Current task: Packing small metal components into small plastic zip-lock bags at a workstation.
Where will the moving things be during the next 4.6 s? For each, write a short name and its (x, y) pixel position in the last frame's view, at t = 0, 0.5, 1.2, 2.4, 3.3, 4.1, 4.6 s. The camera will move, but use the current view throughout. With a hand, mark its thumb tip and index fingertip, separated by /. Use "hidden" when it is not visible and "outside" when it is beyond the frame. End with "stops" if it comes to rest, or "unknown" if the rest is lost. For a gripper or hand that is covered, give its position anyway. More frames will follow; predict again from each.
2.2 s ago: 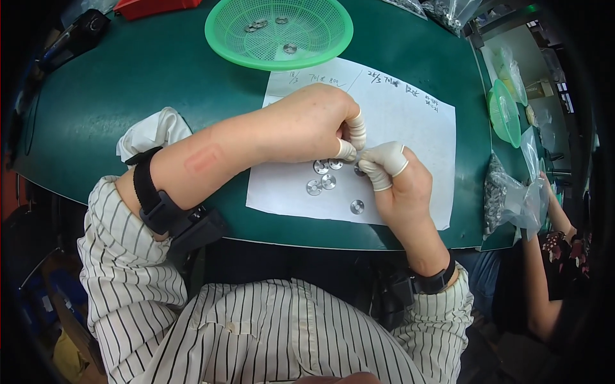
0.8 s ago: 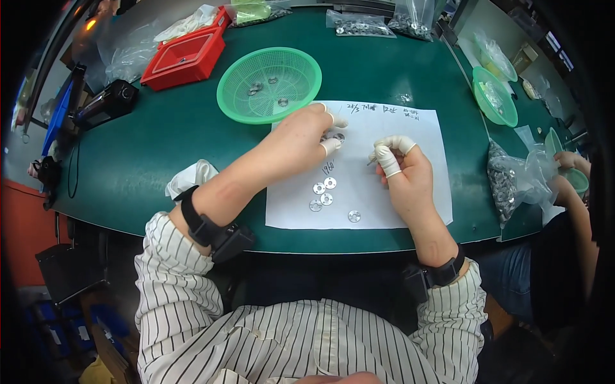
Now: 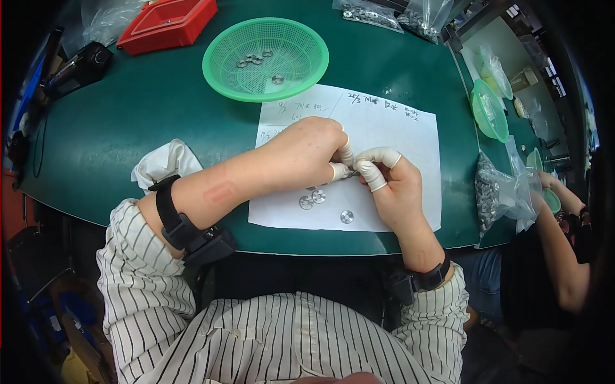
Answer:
thin metal pin tool: (354, 173) (348, 170) (358, 169) (358, 171) (351, 169) (397, 149) (362, 166)
small silver metal disc: (349, 174) (347, 172) (352, 174) (353, 177) (351, 177) (394, 153) (358, 173)
left hand: (341, 172)/(341, 164) (339, 171)/(338, 162) (343, 176)/(340, 165) (341, 177)/(336, 165) (338, 176)/(336, 160) (357, 179)/(359, 151) (344, 169)/(348, 155)
right hand: (360, 162)/(360, 160) (354, 165)/(357, 164) (363, 159)/(364, 155) (365, 160)/(364, 155) (357, 161)/(358, 157) (407, 136)/(395, 135) (366, 158)/(369, 153)

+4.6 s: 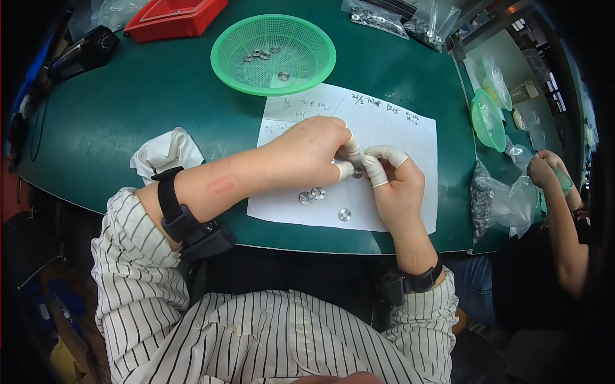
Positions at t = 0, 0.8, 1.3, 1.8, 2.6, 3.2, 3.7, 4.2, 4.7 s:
thin metal pin tool: (361, 166) (361, 167) (378, 152) (367, 154) (360, 170) (355, 170) (360, 171) (352, 169) hidden
small silver metal disc: (357, 173) (357, 172) (322, 134) (277, 91) hidden hidden hidden hidden hidden
small silver metal disc: (328, 159) (328, 159) (328, 159) (328, 159) (352, 172) stops
left hand: (344, 168)/(348, 154) (350, 176)/(343, 162) (360, 177)/(351, 161) (296, 90)/(289, 75) (339, 170)/(340, 159) (341, 171)/(339, 162) (346, 177)/(342, 167) (336, 169)/(339, 164) (341, 175)/(341, 164)
right hand: (366, 158)/(369, 153) (364, 155)/(367, 152) (387, 142)/(386, 137) (376, 141)/(375, 138) (365, 158)/(365, 157) (360, 163)/(361, 162) (367, 159)/(366, 156) (359, 161)/(361, 159) (355, 161)/(357, 159)

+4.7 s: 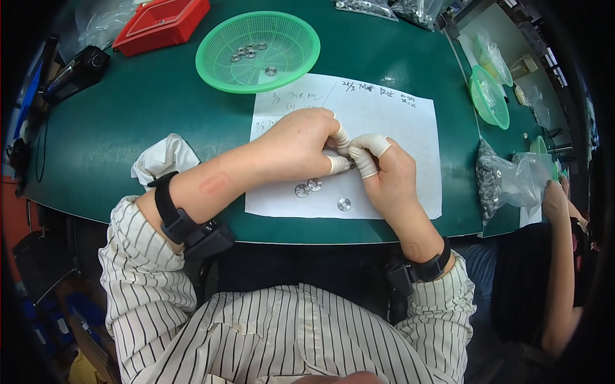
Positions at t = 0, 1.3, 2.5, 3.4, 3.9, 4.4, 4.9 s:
thin metal pin tool: hidden hidden (363, 148) (355, 154) (343, 164) (350, 163) (357, 162)
small silver metal disc: (321, 169) (321, 169) hidden hidden (341, 168) stops
left hand: (339, 164)/(339, 154) (337, 168)/(332, 149) (343, 171)/(339, 155) (319, 167)/(315, 153) (329, 166)/(329, 156) (328, 164)/(329, 158) (337, 170)/(335, 161)
right hand: (353, 149)/(355, 147) (352, 153)/(354, 148) (368, 136)/(368, 128) (357, 141)/(357, 136) (351, 156)/(350, 152) (347, 161)/(351, 156) (365, 148)/(366, 145)

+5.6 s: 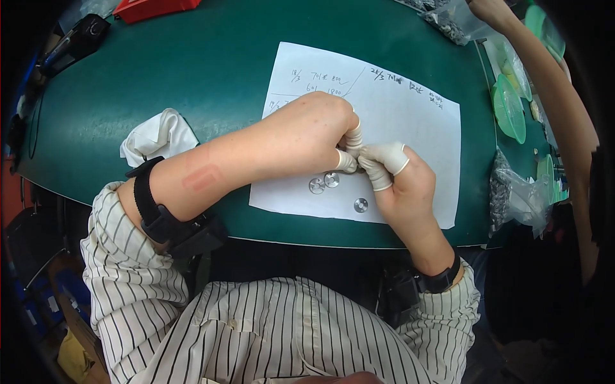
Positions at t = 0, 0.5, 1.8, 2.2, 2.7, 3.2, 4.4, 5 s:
thin metal pin tool: (380, 154) (382, 152) (363, 162) (393, 143) (389, 136) (378, 143) (367, 166) (368, 161)
small silver metal disc: hidden hidden hidden hidden (326, 162) (326, 162) (362, 168) (356, 165)
left hand: (349, 167)/(342, 151) (352, 172)/(346, 154) (343, 166)/(343, 150) (358, 169)/(356, 153) outside (322, 147)/(327, 134) (347, 159)/(344, 147) (347, 163)/(341, 150)
right hand: (367, 151)/(370, 148) (384, 149)/(383, 142) (370, 153)/(372, 146) (410, 124)/(403, 121) (401, 121)/(395, 119) (389, 128)/(383, 130) (361, 156)/(367, 151) (366, 152)/(366, 147)

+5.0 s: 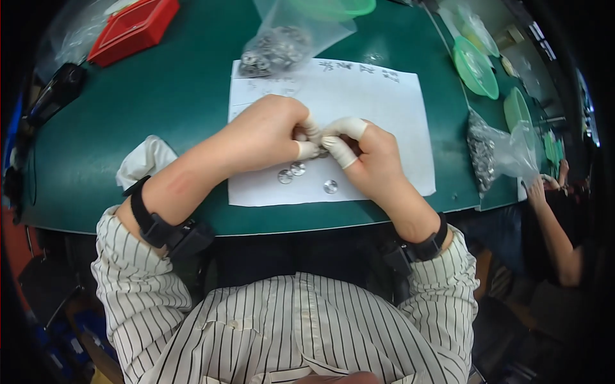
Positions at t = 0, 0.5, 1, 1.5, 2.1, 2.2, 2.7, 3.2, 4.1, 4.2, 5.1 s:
thin metal pin tool: (334, 147) (335, 144) (328, 148) (346, 135) (368, 119) (377, 115) (357, 127) (338, 139) (356, 127) (357, 125) (333, 141)
small silver metal disc: (322, 153) (324, 154) (324, 154) (339, 140) (359, 121) (369, 116) (385, 106) (331, 144) stops
left hand: (314, 153)/(308, 143) (314, 152)/(312, 143) (317, 161)/(311, 141) (309, 158)/(304, 143) (311, 157)/(313, 140) (312, 158)/(314, 140) (314, 155)/(317, 139) (322, 145)/(320, 134) (324, 144)/(318, 132) (324, 144)/(320, 131) (322, 152)/(315, 134)
right hand: (330, 140)/(330, 135) (337, 133)/(338, 124) (329, 139)/(331, 132) (322, 147)/(324, 138) (376, 102)/(368, 100) (385, 99)/(373, 97) (404, 95)/(390, 94) (342, 133)/(345, 129) (360, 115)/(360, 107) (365, 112)/(362, 106) (334, 128)/(336, 122)

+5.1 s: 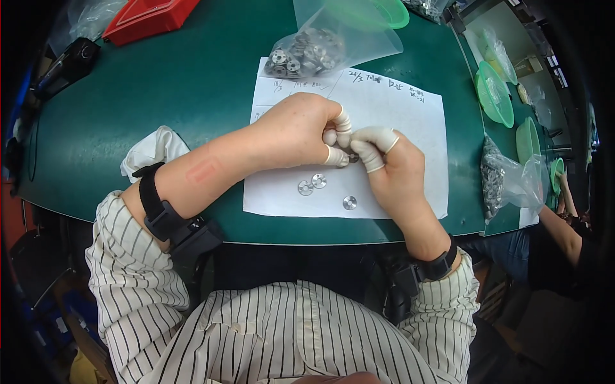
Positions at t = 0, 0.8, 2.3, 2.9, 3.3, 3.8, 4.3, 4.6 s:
thin metal pin tool: (354, 155) (360, 158) (366, 145) (359, 156) (370, 150) (385, 142) hidden hidden
small silver metal disc: (353, 157) (355, 159) (348, 158) (352, 158) (362, 151) (374, 142) (383, 148) (384, 145)
left hand: (341, 164)/(336, 145) (345, 157)/(342, 147) (338, 159)/(342, 148) (342, 156)/(342, 147) (342, 157)/(342, 149) (346, 150)/(348, 139) (370, 149)/(376, 142) (376, 138)/(380, 138)
right hand: (356, 142)/(358, 136) (364, 150)/(366, 145) (372, 134)/(368, 131) (365, 145)/(366, 139) (357, 151)/(363, 149) (392, 131)/(390, 128) (402, 129)/(390, 134) (401, 134)/(392, 142)

